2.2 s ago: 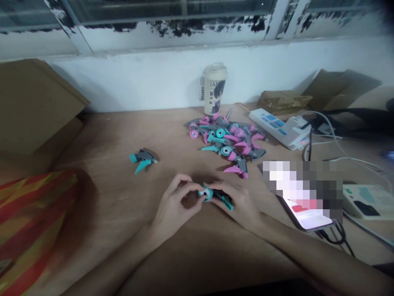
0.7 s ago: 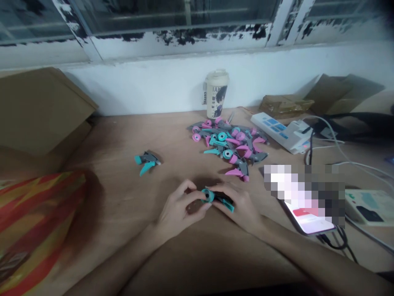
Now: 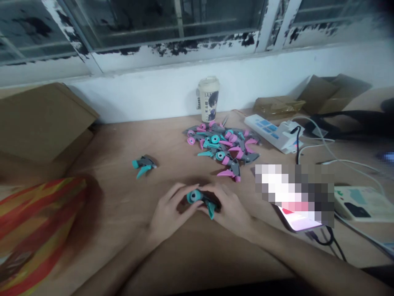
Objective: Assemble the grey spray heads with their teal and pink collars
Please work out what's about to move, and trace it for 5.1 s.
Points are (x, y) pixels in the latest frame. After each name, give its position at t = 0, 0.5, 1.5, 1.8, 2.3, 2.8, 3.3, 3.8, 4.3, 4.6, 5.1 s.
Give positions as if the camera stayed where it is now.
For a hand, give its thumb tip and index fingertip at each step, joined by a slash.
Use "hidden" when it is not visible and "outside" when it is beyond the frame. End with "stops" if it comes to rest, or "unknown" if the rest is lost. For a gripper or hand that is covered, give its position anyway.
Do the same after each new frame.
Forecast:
grey spray head with teal collar: (203, 200) (145, 162) (166, 166) stops
grey spray head with teal collar: (222, 155) (222, 155) (222, 153) (213, 150) (204, 190) (209, 199) (211, 199) (210, 199) (210, 200) (211, 200) (205, 190)
left hand: (196, 201)/(197, 188) (144, 165)/(137, 158) (220, 153)/(221, 153) (210, 143)/(212, 144) (191, 189)/(193, 193) (199, 200)/(198, 200) (201, 202)/(200, 200) (198, 205)/(202, 199) (200, 204)/(202, 200) (200, 206)/(204, 199) (201, 189)/(201, 190)
right hand: (201, 206)/(199, 192) (198, 205)/(199, 193) (203, 188)/(205, 182) (205, 186)/(207, 178) (200, 200)/(201, 181) (199, 204)/(202, 193) (201, 202)/(203, 193) (201, 203)/(203, 193) (201, 203)/(204, 196) (200, 203)/(205, 196) (202, 200)/(202, 178)

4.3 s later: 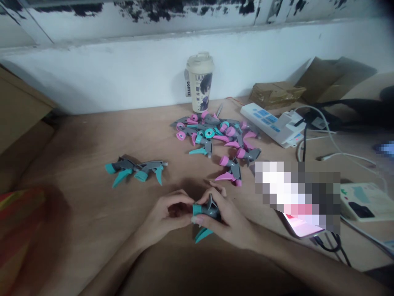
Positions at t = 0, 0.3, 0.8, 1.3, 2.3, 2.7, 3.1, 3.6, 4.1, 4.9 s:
grey spray head with teal collar: (207, 213) (208, 214) (200, 203) (205, 211) (203, 214) (203, 213) (205, 207) (204, 210) (207, 205) (209, 202)
left hand: (195, 218)/(197, 212) (195, 220)/(199, 211) (195, 199)/(196, 199) (198, 208)/(200, 205) (200, 211)/(197, 210) (199, 211)/(199, 208) (194, 208)/(191, 192) (201, 224)/(205, 206) (201, 215)/(207, 205) (204, 222)/(206, 202)
right hand: (196, 219)/(200, 208) (196, 219)/(201, 208) (198, 213)/(197, 186) (200, 215)/(192, 195) (200, 215)/(190, 201) (201, 215)/(192, 200) (203, 207)/(199, 189) (208, 208)/(205, 201) (207, 208)/(203, 202) (210, 205)/(202, 200)

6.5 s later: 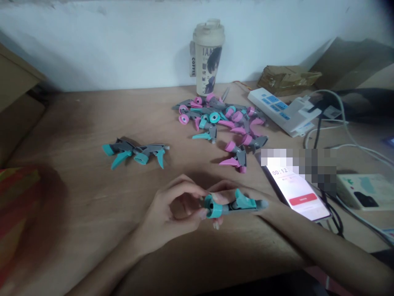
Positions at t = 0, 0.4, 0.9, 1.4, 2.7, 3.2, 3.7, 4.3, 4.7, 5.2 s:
grey spray head with teal collar: (231, 206) (231, 221) (232, 227) (231, 222) (195, 195) (196, 197) (197, 193) (195, 188) stops
left hand: (204, 213)/(210, 199) (204, 219)/(212, 213) (199, 233)/(210, 223) (197, 226)/(211, 214) (202, 203)/(204, 178) (203, 199)/(203, 187) (204, 198)/(205, 181) (200, 193)/(199, 177) (202, 193)/(201, 178) (194, 189)/(198, 172)
right hand: (210, 197)/(200, 202) (207, 218)/(201, 222) (208, 235)/(204, 227) (210, 231)/(203, 221) (215, 199)/(196, 182) (209, 202)/(200, 186) (209, 202)/(206, 188) (214, 195)/(205, 180) (215, 187)/(213, 176) (212, 191)/(216, 192)

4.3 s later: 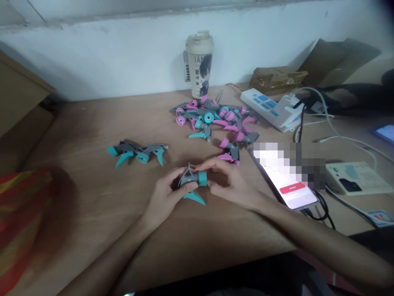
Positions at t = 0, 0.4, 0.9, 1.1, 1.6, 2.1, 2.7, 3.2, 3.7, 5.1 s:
grey spray head with teal collar: (191, 180) (191, 181) (190, 181) (190, 179) (190, 179) (189, 177) (193, 180) (189, 182) (198, 196) (194, 193)
left hand: (196, 184)/(196, 171) (197, 184)/(197, 172) (191, 181)/(194, 167) (191, 181)/(194, 165) (196, 184)/(195, 172) (195, 182)/(193, 170) (198, 188)/(195, 175) (185, 173)/(194, 172) (199, 198)/(203, 177) (203, 201)/(204, 182)
right hand: (208, 186)/(199, 172) (209, 178)/(207, 168) (205, 180)/(209, 181) (204, 184)/(211, 185) (205, 185)/(214, 186) (207, 182)/(209, 177) (215, 180)/(209, 181) (206, 188)/(204, 161) (200, 204)/(203, 187) (201, 197)/(203, 177)

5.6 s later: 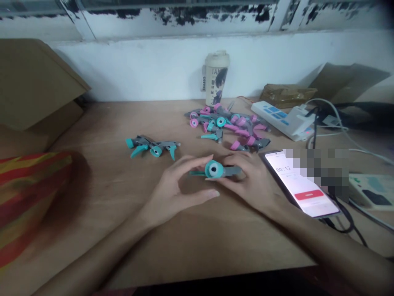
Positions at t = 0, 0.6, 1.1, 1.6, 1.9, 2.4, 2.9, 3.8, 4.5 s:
grey spray head with teal collar: (220, 171) (214, 189) (213, 189) (214, 186) (214, 190) (217, 193) (229, 195) (224, 193) (216, 186)
left hand: (215, 192)/(216, 162) (208, 196)/(214, 179) (203, 199)/(214, 187) (199, 190)/(213, 182) (202, 195)/(216, 186) (205, 188)/(216, 178) (206, 193)/(217, 188) (199, 191)/(214, 183) (207, 189)/(212, 184)
right hand: (216, 177)/(219, 172) (212, 187)/(216, 185) (210, 189)/(220, 190) (211, 186)/(218, 185) (210, 186)/(216, 186) (210, 192)/(209, 166) (213, 190)/(201, 178) (210, 189)/(206, 181) (212, 189)/(209, 172)

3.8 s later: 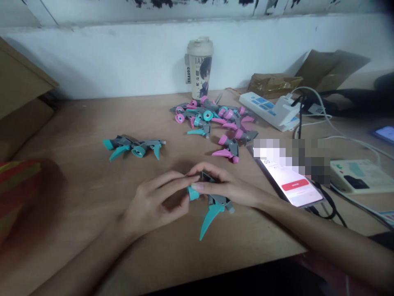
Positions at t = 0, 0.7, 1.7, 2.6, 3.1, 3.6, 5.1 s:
grey spray head with teal collar: (210, 193) (201, 187) (207, 188) (208, 191) (204, 189) (195, 192) (202, 195)
left hand: (184, 193)/(199, 184) (192, 191)/(197, 185) (192, 186)/(200, 187) (199, 190)/(199, 191) (195, 186)/(198, 190) (173, 184)/(180, 180) (195, 195)/(196, 191)
right hand: (195, 191)/(191, 183) (198, 190)/(194, 172) (197, 191)/(197, 180) (199, 194)/(197, 183) (196, 193)/(196, 182) (188, 201)/(192, 176) (193, 201)/(193, 184)

